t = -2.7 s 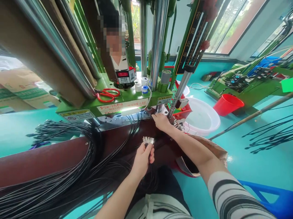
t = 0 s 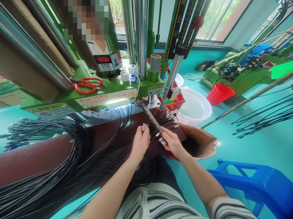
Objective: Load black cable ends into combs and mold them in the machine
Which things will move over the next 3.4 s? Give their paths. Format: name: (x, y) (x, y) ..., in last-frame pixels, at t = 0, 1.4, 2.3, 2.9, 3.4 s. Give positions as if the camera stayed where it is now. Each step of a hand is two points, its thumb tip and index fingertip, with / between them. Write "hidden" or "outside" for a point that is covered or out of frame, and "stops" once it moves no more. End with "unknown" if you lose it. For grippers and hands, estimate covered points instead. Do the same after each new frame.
metal comb bar: (153, 121) (151, 123) (150, 123) (146, 127) (148, 125)
bunch of black cables with connectors: (146, 131) (149, 133) (147, 135) (145, 137) (148, 138)
right hand: (162, 132)/(158, 127) (162, 133)/(157, 128) (161, 134)/(156, 129) (158, 137)/(153, 131) (160, 135)/(155, 130)

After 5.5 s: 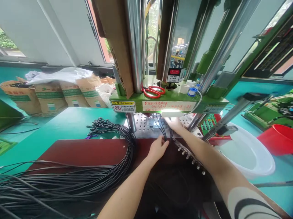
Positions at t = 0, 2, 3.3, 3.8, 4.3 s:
metal comb bar: (160, 118) hidden (172, 132) (171, 135) (177, 136)
bunch of black cables with connectors: (184, 164) (184, 164) (184, 164) (184, 164) (190, 170)
bunch of black cables with molded ends: (163, 131) (180, 141) (71, 146) (98, 130) hidden
left hand: (168, 141)/(165, 141) (179, 133)/(183, 135) (66, 123)/(70, 135) (100, 123)/(98, 129) (163, 169)/(160, 169)

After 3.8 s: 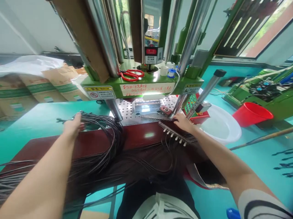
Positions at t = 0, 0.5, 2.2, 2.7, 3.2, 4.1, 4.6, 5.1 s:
bunch of black cables with connectors: (171, 146) (173, 144) (152, 117) (152, 115) stops
left hand: (80, 115)/(79, 121) (148, 145)/(147, 147) (156, 107)/(159, 109) (148, 107)/(148, 107) (102, 195)/(102, 170) (102, 157)/(98, 152) (147, 116)/(146, 110) (149, 115)/(151, 107)
right hand: (176, 122)/(173, 120) (196, 138)/(189, 136) unknown

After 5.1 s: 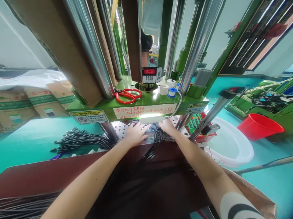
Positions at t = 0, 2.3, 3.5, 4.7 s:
left hand: (147, 135)/(150, 126) (141, 123)/(142, 123) (141, 123)/(142, 122) (151, 124)/(149, 120)

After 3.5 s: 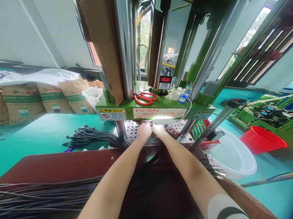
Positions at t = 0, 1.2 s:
left hand: (149, 126)/(149, 125) (159, 127)/(156, 124)

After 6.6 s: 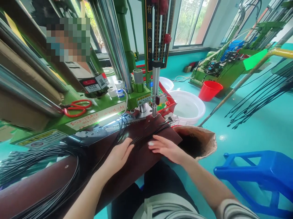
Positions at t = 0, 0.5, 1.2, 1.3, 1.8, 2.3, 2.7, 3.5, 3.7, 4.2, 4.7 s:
bunch of black cables with connectors: (155, 131) (160, 145) (174, 132) (175, 132) (185, 134) (183, 140) (182, 136) (155, 156) (157, 153) (156, 155) (139, 144)
left hand: (132, 145)/(132, 146) (152, 174)/(152, 169) (174, 132)/(173, 140) (175, 130)/(176, 135) (180, 136)/(180, 145) (156, 134)/(155, 134) (159, 139)/(158, 140) (160, 156)/(162, 162) (161, 152)/(165, 158) (157, 143)/(160, 149) (136, 141)/(140, 146)
right hand: (161, 148)/(154, 136) (155, 141)/(143, 141) (190, 117)/(176, 114) (189, 118)/(176, 117) (185, 130)/(176, 128) (185, 132)/(178, 135) (184, 129)/(177, 127) (152, 144)/(141, 138) (145, 139)/(134, 135) (139, 149)/(128, 146) (134, 126)/(129, 122)

